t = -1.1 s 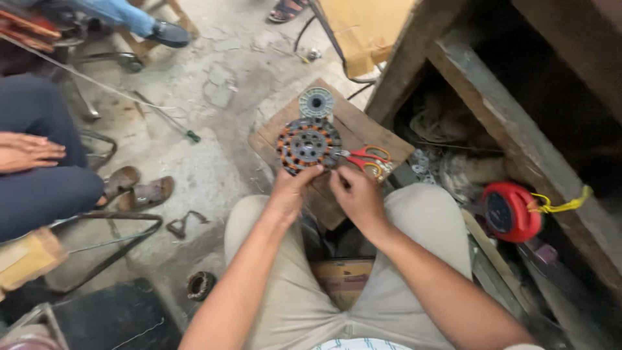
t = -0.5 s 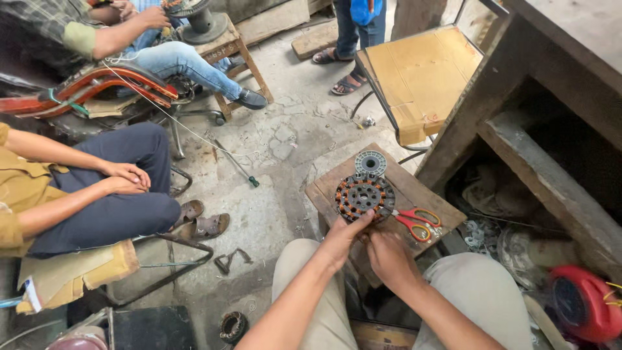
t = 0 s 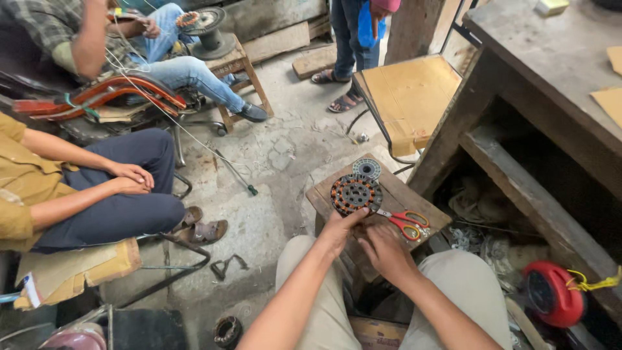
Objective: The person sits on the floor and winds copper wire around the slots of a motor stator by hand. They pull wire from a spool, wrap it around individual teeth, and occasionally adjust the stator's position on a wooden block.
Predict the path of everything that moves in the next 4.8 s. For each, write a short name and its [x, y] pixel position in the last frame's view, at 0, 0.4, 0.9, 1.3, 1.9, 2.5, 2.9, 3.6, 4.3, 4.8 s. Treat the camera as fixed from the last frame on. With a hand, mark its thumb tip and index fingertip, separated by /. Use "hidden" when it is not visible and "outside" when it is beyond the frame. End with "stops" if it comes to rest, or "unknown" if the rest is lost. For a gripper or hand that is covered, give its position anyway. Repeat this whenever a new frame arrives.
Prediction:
round motor stator with copper windings: [356, 195] [352, 202] [351, 213] [350, 215] [350, 214] [348, 211] [345, 212] [346, 204] [349, 204] [356, 218]
left hand: [364, 210]/[365, 204] [364, 215]/[364, 210] [361, 225]/[362, 217] [361, 223]/[361, 216] [359, 223]/[358, 215] [359, 222]/[359, 216] [357, 219]/[356, 213] [362, 217]/[360, 210] [361, 215]/[360, 209] [343, 233]/[351, 216]
right hand: [361, 240]/[364, 231] [403, 292]/[402, 282] outside unknown

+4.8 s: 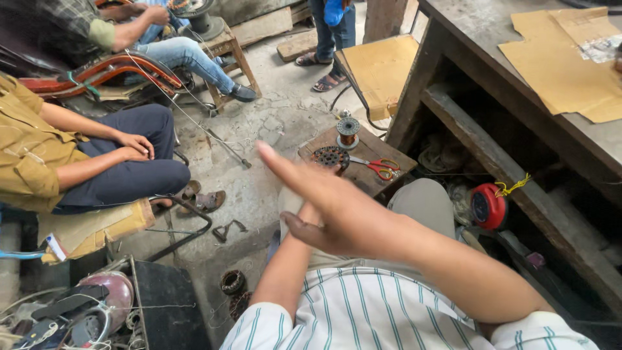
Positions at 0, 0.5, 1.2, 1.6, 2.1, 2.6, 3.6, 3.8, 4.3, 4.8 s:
left hand: [319, 170]/[326, 160] [311, 163]/[322, 156] [329, 173]/[339, 181] [333, 168]/[331, 165] stops
right hand: [293, 209]/[261, 173] [307, 207]/[298, 118] [341, 213]/[309, 158] [394, 216]/[394, 199] [389, 219]/[389, 209] [389, 219]/[389, 209] [381, 217]/[377, 201] [365, 232]/[374, 175] [402, 284]/[575, 172] [408, 256]/[550, 158]

